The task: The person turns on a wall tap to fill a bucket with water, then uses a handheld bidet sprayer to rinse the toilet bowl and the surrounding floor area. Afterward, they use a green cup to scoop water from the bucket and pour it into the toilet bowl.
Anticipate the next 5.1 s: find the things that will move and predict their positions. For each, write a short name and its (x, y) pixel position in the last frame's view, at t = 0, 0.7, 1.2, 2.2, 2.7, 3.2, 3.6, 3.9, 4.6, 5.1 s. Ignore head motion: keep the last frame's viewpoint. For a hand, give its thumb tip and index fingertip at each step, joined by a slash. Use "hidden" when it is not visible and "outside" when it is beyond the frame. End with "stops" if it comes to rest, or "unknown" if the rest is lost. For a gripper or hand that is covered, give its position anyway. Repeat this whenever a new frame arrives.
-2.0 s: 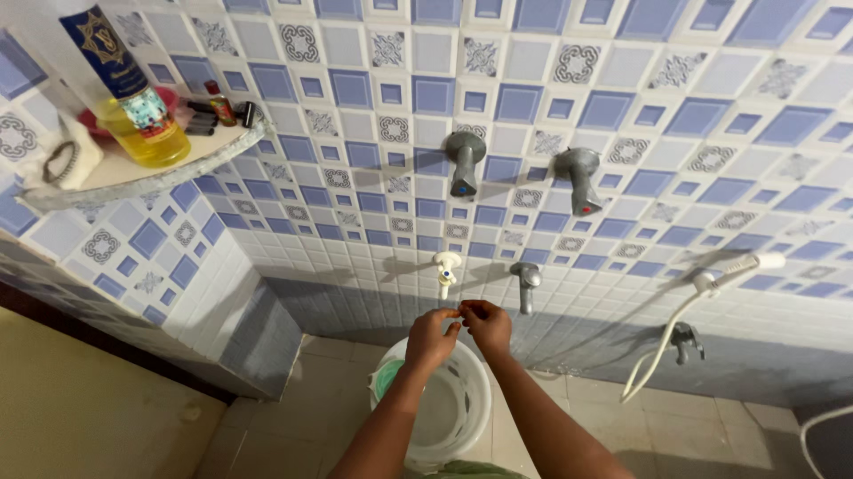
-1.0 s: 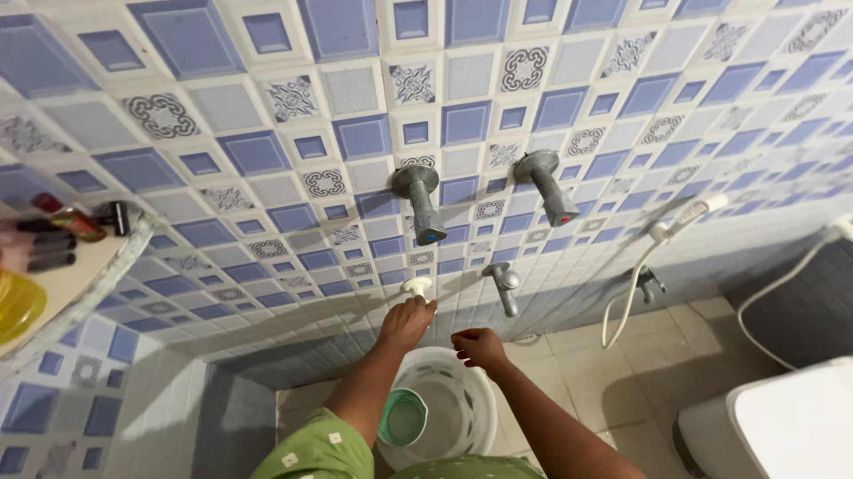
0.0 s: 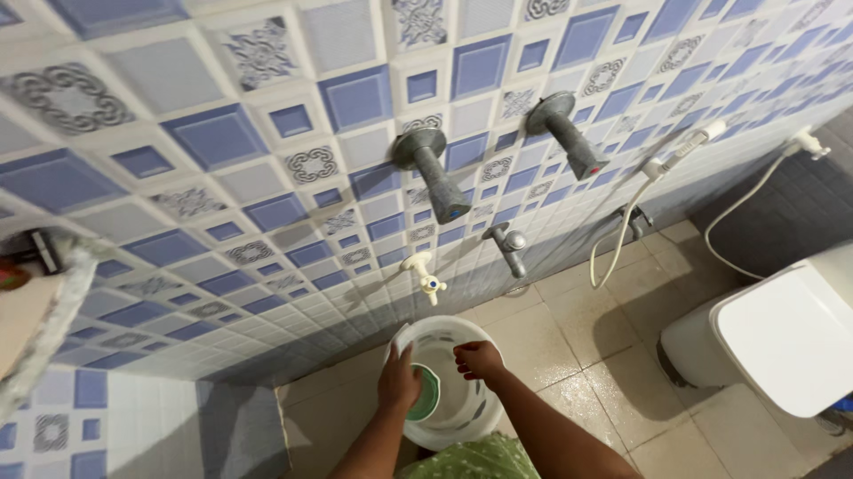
green spotted plastic mug: (421, 392) (412, 393) (413, 395) (438, 362) (437, 378) (456, 380) (539, 383) (663, 399) outside outside
left hand: (419, 370)/(409, 342) (414, 400)/(400, 383) (407, 398)/(388, 370) (439, 374)/(434, 340) (449, 378)/(441, 357) (440, 396)/(435, 374) (516, 396)/(503, 372) (642, 387)/(628, 375) (757, 382)/(760, 392) (776, 398)/(766, 412)
right hand: (457, 350)/(457, 353) (479, 403)/(479, 396) (479, 408)/(479, 401) (484, 385)/(479, 375) (486, 384)/(480, 374) (501, 404)/(499, 396) (538, 412)/(535, 442) (669, 426)/(659, 427) outside outside

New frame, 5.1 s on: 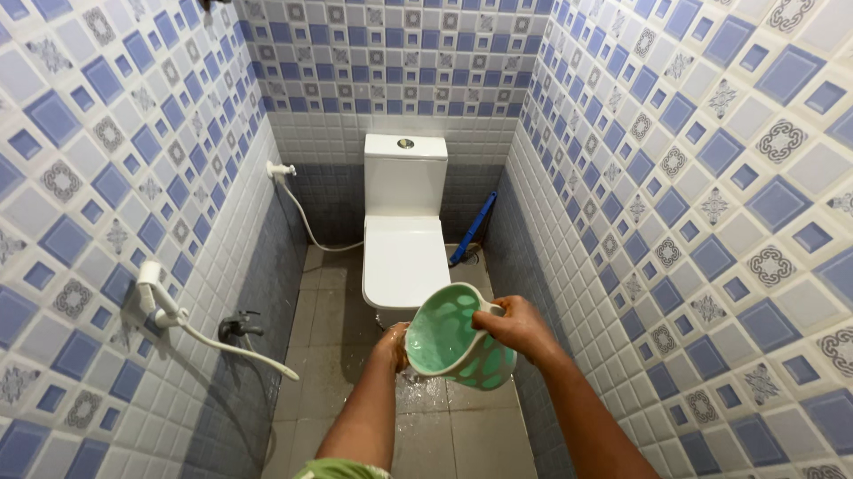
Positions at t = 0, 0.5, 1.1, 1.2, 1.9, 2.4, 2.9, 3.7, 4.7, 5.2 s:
green spotted plastic mug: (460, 338) (461, 346) (459, 344) (457, 344) (433, 370) (428, 353) (405, 365) (419, 352) (394, 340) (387, 343)
left hand: (411, 319)/(420, 329) (405, 309)/(411, 323) (399, 310)/(407, 329) (399, 309)/(411, 332) (399, 364)/(404, 361) (407, 360)/(400, 389) (392, 351)/(379, 346) (419, 332)/(400, 328) (390, 325)/(371, 321) (381, 326)/(359, 321)
right hand: (475, 323)/(483, 320) (475, 330)/(484, 325) (478, 323)/(483, 325) (481, 324)/(483, 327) (465, 360)/(483, 344) (456, 364)/(466, 348) (456, 334)/(443, 336) (438, 328)/(426, 332) (428, 318)/(418, 324) (421, 322)/(405, 328)

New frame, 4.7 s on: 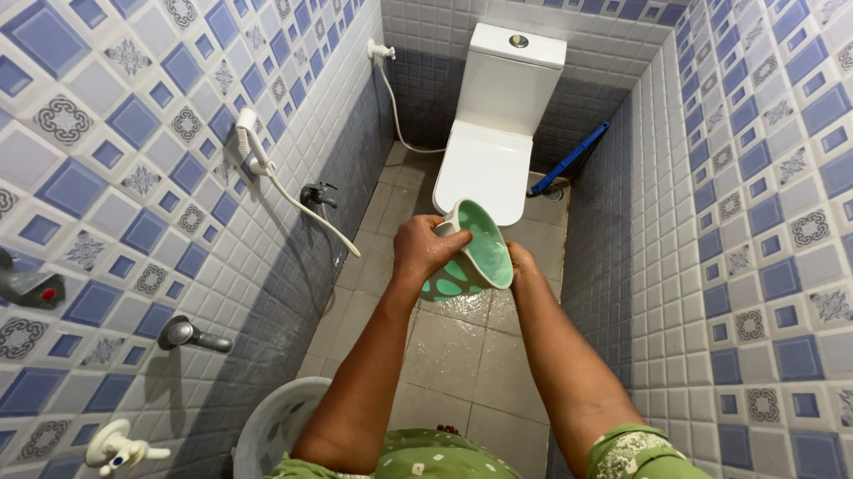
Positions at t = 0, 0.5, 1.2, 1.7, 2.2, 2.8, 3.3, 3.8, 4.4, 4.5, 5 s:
left hand: (469, 236)/(449, 228) (461, 235)/(436, 225) (463, 235)/(438, 224) (467, 241)/(444, 230) (465, 242)/(443, 232) (467, 245)/(444, 234) (471, 241)/(448, 232) (476, 240)/(453, 231) (457, 230)/(440, 238) (447, 232)/(435, 241) (428, 247)/(430, 262)
right hand: (497, 239)/(484, 242) (490, 242)/(472, 243) (484, 245)/(468, 247) (474, 249)/(459, 251) (475, 250)/(461, 251) (474, 256)/(461, 256) (471, 249)/(459, 249) (471, 248)/(462, 248) (500, 245)/(496, 245) (499, 245)/(497, 242) (477, 287)/(482, 273)

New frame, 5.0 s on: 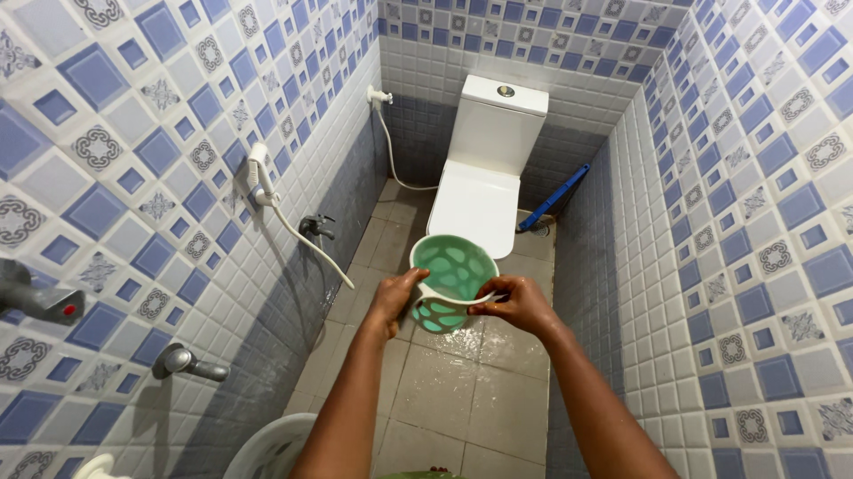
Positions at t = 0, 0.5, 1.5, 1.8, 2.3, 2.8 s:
green spotted plastic mug: (450, 279) (482, 343) (491, 333) (479, 306) (482, 290) (407, 311)
left hand: (426, 272)/(428, 287) (430, 300)/(442, 302) (447, 284)/(444, 299) (438, 272)/(445, 285) (436, 273)/(440, 283) (375, 328)/(367, 318)
right hand: (473, 311)/(478, 298) (476, 331)/(491, 303) (479, 329)/(500, 304) (504, 329)/(509, 299) (493, 322)/(510, 302) (430, 349)/(435, 325)

